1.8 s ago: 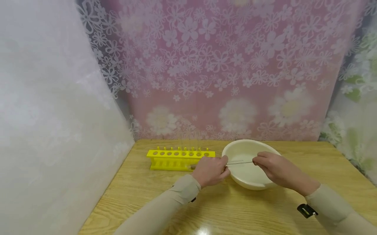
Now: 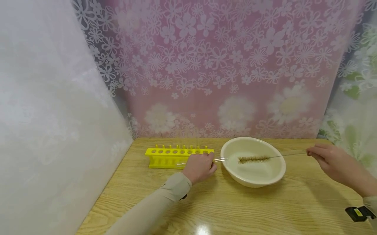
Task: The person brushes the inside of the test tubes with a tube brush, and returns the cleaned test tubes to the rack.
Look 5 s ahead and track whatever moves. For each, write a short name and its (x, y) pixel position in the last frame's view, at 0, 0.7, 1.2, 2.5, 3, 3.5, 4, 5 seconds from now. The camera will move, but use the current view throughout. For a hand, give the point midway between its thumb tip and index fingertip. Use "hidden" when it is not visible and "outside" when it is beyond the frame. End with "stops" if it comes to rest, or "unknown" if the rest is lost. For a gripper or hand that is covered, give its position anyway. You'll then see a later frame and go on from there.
clear glass test tube: (201, 162) (207, 157) (213, 155) (218, 155) (212, 153) (180, 134) (169, 131) (171, 137)
left hand: (215, 162) (221, 160) (224, 158) (227, 158) (222, 154) (194, 132) (176, 129) (180, 137)

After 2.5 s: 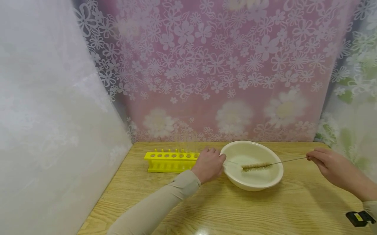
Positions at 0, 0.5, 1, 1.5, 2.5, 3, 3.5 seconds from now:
clear glass test tube: (216, 158) (210, 156) (179, 137) (168, 135) (170, 140) (171, 143) (170, 144)
left hand: (225, 161) (220, 157) (193, 135) (175, 132) (179, 141) (181, 144) (180, 143)
right hand: (310, 157) (310, 158) (310, 157) (308, 157) (310, 156) (308, 156) (301, 159)

